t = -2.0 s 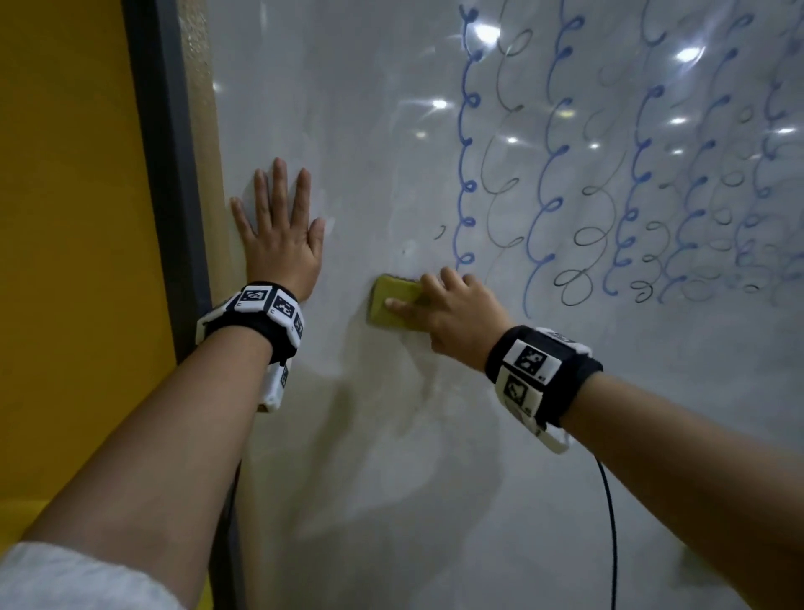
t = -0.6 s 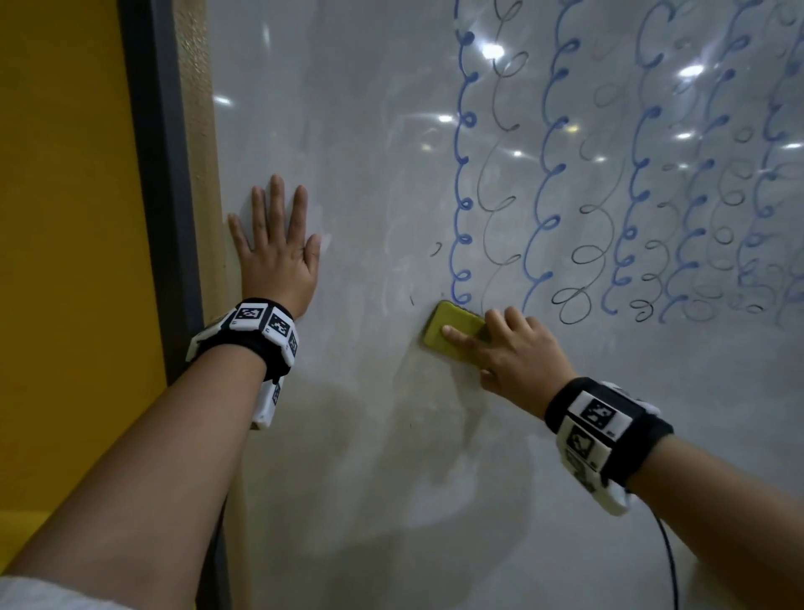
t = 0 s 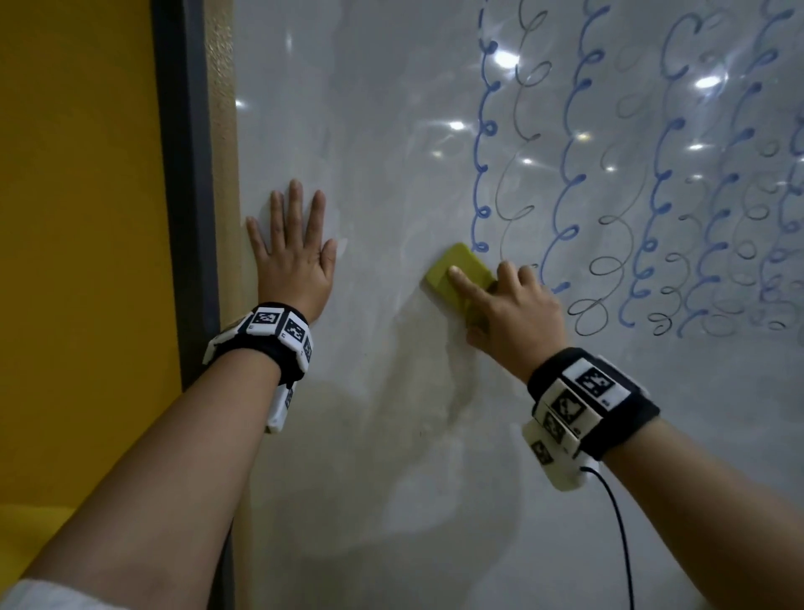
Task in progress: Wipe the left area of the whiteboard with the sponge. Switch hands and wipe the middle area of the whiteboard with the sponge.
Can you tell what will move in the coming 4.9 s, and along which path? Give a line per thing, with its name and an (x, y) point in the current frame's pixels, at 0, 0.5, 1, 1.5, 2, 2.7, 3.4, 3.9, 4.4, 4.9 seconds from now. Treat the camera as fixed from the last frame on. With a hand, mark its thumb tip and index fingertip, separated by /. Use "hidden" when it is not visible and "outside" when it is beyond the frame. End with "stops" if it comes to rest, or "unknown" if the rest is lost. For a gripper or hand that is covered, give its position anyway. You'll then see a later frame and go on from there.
yellow-green sponge eraser: (465, 284) (420, 294) (412, 216) (373, 235) (405, 209) (480, 318) outside (505, 71) outside (496, 20)
left hand: (333, 241)/(313, 191) (334, 240)/(314, 192) (359, 308)/(301, 258) (365, 313)/(302, 260) (366, 316)/(301, 261) (473, 325)/(470, 254) (495, 39)/outside (509, 109)/(500, 48) (514, 39)/outside (497, 62)/outside
right hand: (479, 359)/(461, 292) (453, 362)/(420, 303) (423, 279)/(397, 217) (409, 285)/(369, 246) (422, 243)/(386, 185) (504, 366)/(493, 287) (573, 231)/(563, 193) (614, 164)/(608, 147) (608, 175)/(610, 152) (613, 214)/(609, 171)

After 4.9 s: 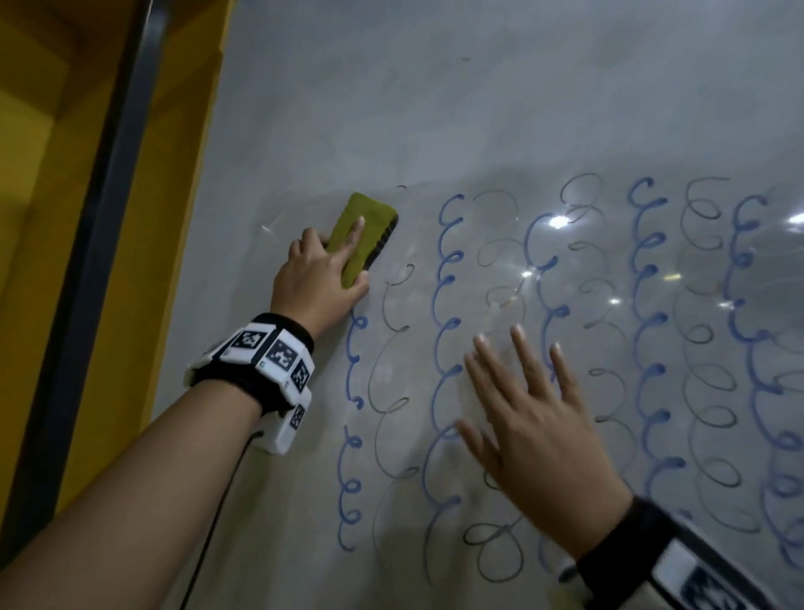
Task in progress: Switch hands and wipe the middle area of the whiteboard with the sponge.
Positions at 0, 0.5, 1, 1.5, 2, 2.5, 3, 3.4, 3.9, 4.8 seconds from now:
yellow-green sponge eraser: (359, 240) (362, 294) (366, 243) (387, 206) (365, 276) (380, 287) (379, 315) (356, 321) (363, 373) (323, 364)
left hand: (365, 269)/(356, 213) (372, 328)/(363, 268) (372, 272)/(366, 216) (396, 235)/(386, 180) (372, 308)/(364, 248) (387, 321)/(379, 261) (374, 356)/(377, 303) (370, 356)/(359, 301) (375, 410)/(366, 350) (339, 396)/(325, 343)
right hand: (463, 421)/(479, 366) (383, 563)/(400, 482) (389, 547)/(413, 513) (385, 546)/(414, 510) (453, 533)/(471, 505) (461, 533)/(477, 500) (462, 542)/(475, 487) (471, 571)/(477, 488) (469, 578)/(477, 495) (468, 586)/(476, 496)

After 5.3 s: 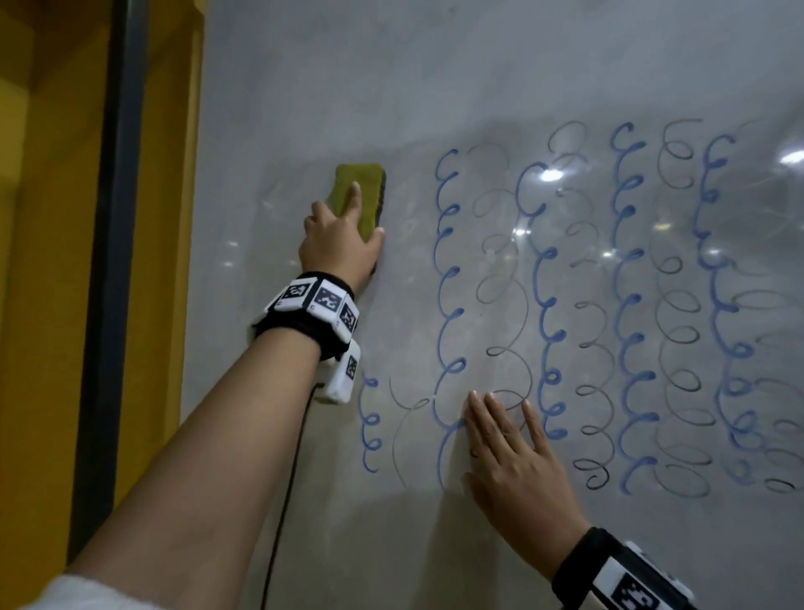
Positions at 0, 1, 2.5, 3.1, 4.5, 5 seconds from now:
yellow-green sponge eraser: (357, 205) (388, 215) (401, 211) (396, 346) (359, 471) (394, 479)
left hand: (379, 226)/(351, 181) (411, 230)/(381, 190) (424, 232)/(397, 188) (421, 372)/(390, 333) (387, 492)/(358, 454) (421, 503)/(391, 461)

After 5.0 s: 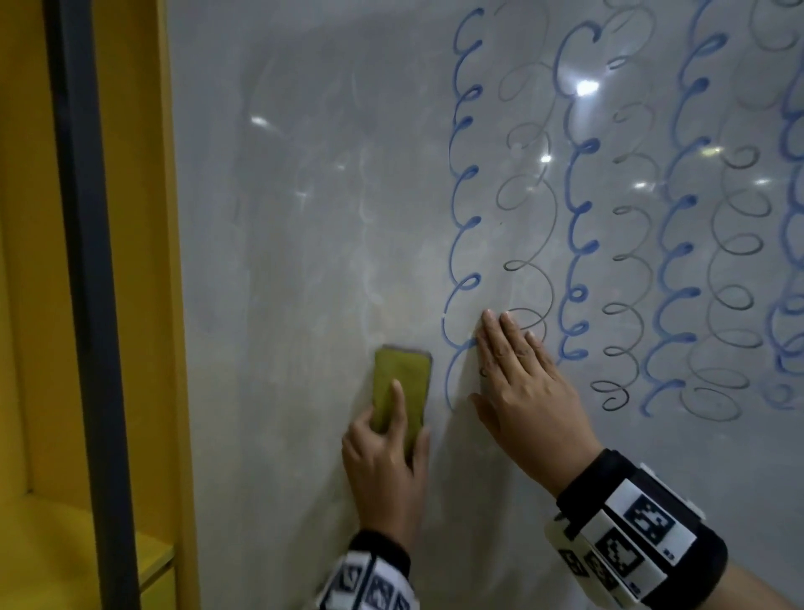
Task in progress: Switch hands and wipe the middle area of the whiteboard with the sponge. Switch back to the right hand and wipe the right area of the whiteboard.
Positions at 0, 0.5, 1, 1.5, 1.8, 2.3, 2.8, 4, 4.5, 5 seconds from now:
yellow-green sponge eraser: (400, 397) (404, 403) (446, 332) (442, 362) (465, 359) (468, 361) (500, 346) (470, 306) (476, 279) (501, 341)
left hand: (427, 420)/(397, 380) (430, 429)/(404, 390) (430, 368)/(397, 266) (355, 319)/(343, 275) (357, 319)/(343, 275) (367, 320)/(351, 274) (371, 323)/(348, 275) (423, 378)/(387, 283) (432, 367)/(400, 270) (431, 369)/(402, 274)
right hand: (485, 398)/(490, 336) (488, 402)/(492, 336) (451, 370)/(436, 344) (466, 365)/(448, 356) (486, 379)/(471, 353) (478, 391)/(475, 357) (490, 382)/(498, 349) (457, 337)/(473, 303) (472, 316)/(482, 278) (487, 371)/(506, 334)

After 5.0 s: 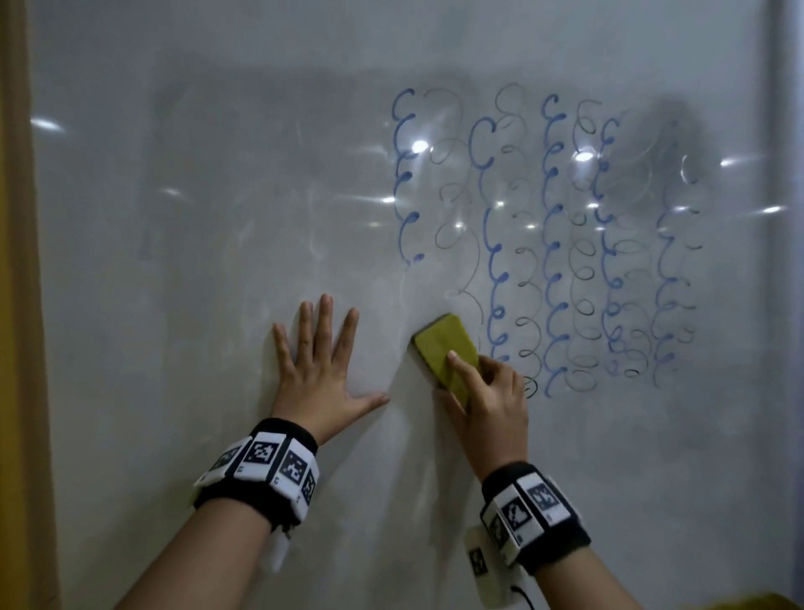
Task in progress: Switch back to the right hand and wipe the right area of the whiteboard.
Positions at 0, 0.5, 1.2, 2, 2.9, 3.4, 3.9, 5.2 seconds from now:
yellow-green sponge eraser: (450, 358) (466, 326) (469, 289) (467, 231) (455, 145) (449, 110) (403, 113) (396, 125)
left hand: (387, 394)/(347, 306) (385, 395)/(346, 307) (410, 371)/(377, 284) (409, 372)/(374, 291) (399, 358)/(359, 260) stops
right hand: (441, 386)/(454, 352) (452, 353)/(464, 325) (453, 329)/(468, 292) (447, 261)/(468, 217) (442, 174)/(460, 125) (431, 133)/(456, 86) (392, 146)/(405, 94) (395, 161)/(399, 107)

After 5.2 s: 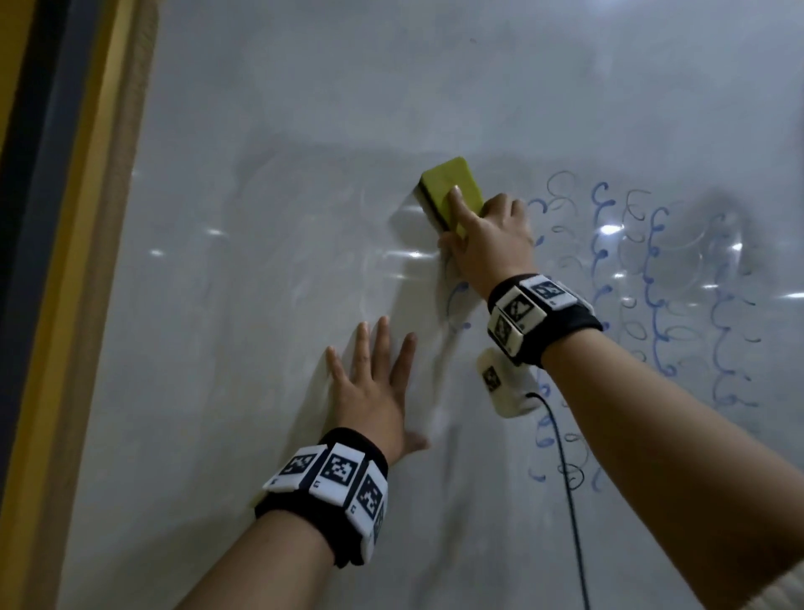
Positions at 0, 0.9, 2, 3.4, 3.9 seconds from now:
yellow-green sponge eraser: (454, 201) (459, 267) (461, 303) (584, 191) (534, 206)
left hand: (431, 431)/(404, 329) (393, 423)/(369, 315) (392, 423)/(367, 316) (462, 362)/(437, 252) (472, 354)/(441, 248)
right hand: (449, 233)/(457, 185) (449, 305)/(460, 258) (466, 353)/(468, 304) (568, 205)/(594, 167) (523, 239)/(533, 188)

